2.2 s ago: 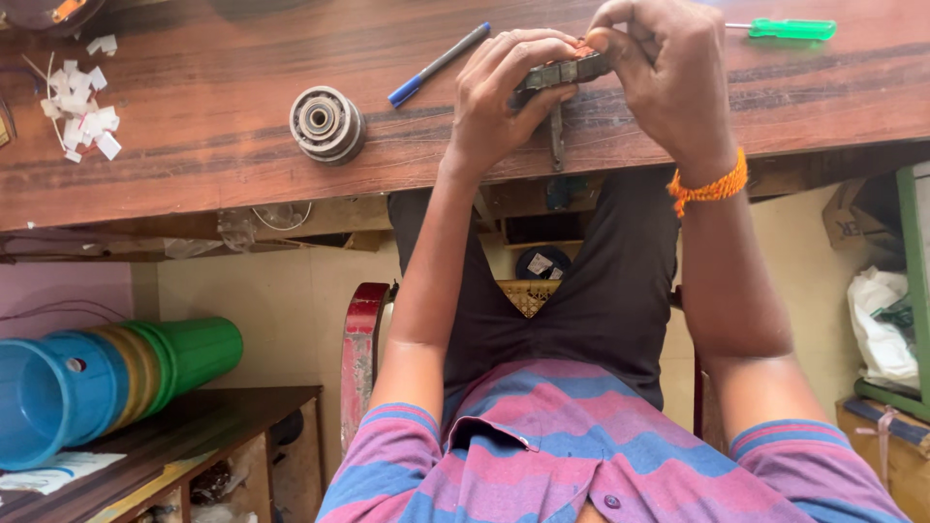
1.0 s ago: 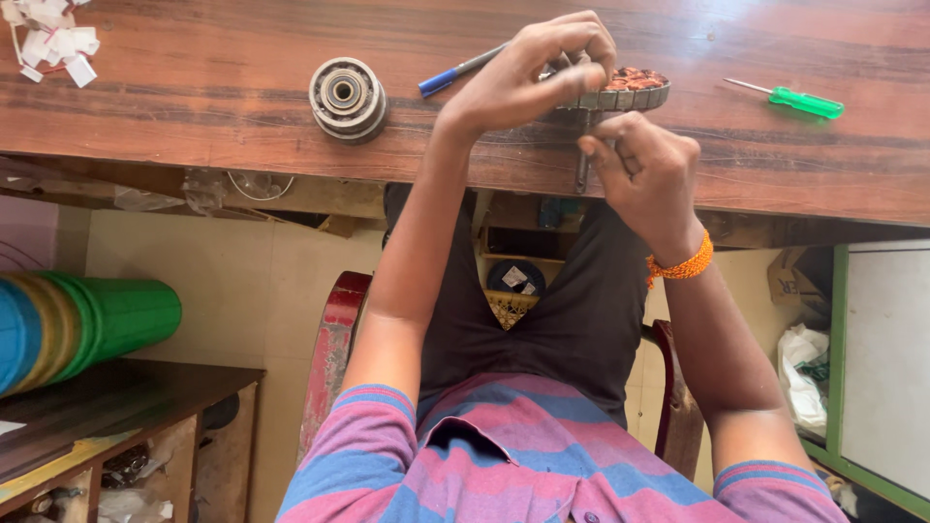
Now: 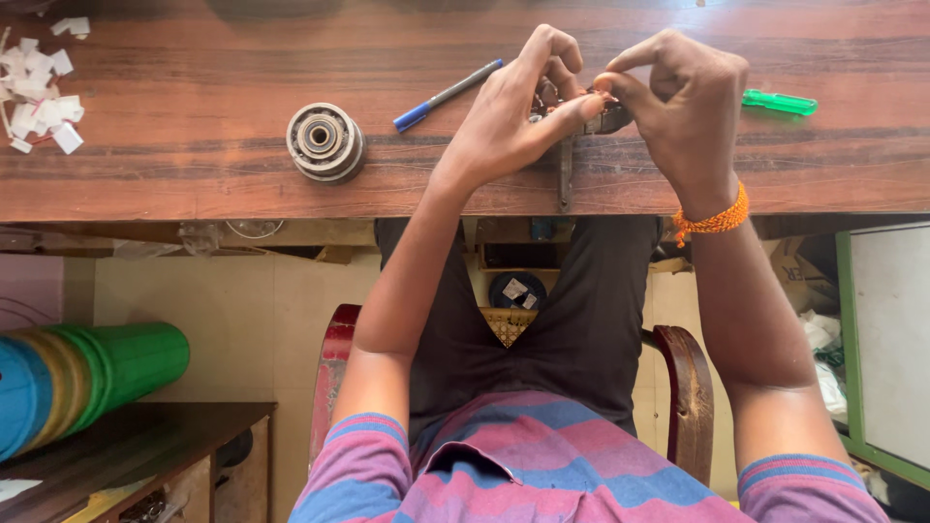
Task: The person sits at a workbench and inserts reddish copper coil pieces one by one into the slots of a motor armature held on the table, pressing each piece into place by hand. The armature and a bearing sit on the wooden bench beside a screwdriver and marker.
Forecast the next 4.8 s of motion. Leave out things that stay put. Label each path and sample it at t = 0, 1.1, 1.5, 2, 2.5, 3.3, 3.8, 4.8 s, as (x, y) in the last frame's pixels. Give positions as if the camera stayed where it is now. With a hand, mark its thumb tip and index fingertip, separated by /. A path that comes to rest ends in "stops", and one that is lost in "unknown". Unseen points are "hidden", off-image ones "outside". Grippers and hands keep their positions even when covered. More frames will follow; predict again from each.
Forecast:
left hand: (596, 119)/(584, 75) (585, 154)/(563, 109) (580, 142)/(557, 111) (596, 94)/(594, 77) (579, 140)/(575, 100) (600, 87)/(595, 50) (556, 115)/(566, 108) (600, 106)/(597, 60)
right hand: (604, 70)/(619, 63) (605, 153)/(601, 151) (617, 96)/(626, 96) (598, 67)/(616, 64) (582, 172)/(582, 169) (609, 58)/(624, 56) (578, 131)/(596, 131) (608, 69)/(624, 66)

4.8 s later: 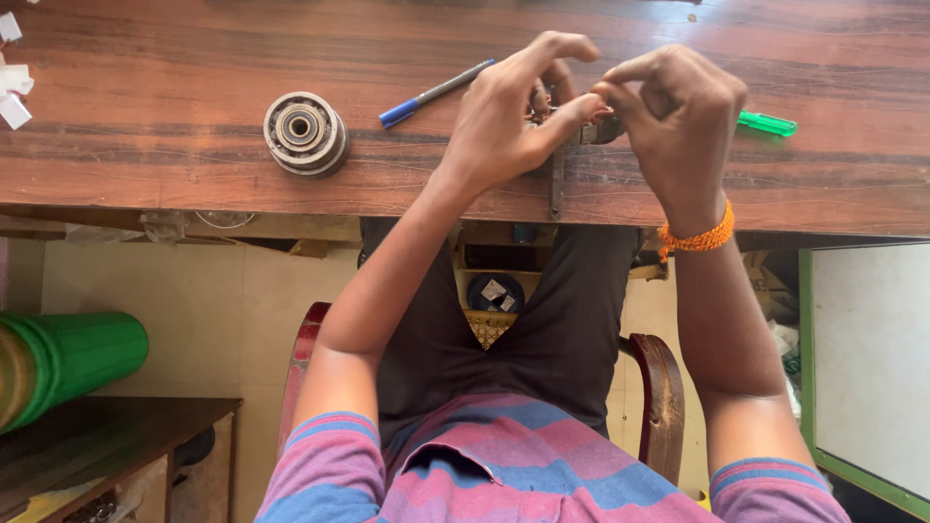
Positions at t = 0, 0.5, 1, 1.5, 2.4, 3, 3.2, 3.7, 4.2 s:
left hand: (592, 116)/(592, 69) (546, 117)/(559, 114) (584, 156)/(563, 110) (581, 142)/(559, 108) (555, 127)/(565, 119) (578, 149)/(561, 112) (578, 152)/(559, 116) (591, 112)/(575, 70) (559, 129)/(557, 119)
right hand: (601, 79)/(618, 77) (577, 137)/(587, 136) (602, 166)/(608, 171) (604, 88)/(615, 90) (569, 172)/(577, 175) (614, 121)/(623, 117) (602, 102)/(607, 100) (591, 61)/(607, 54) (573, 139)/(585, 137)

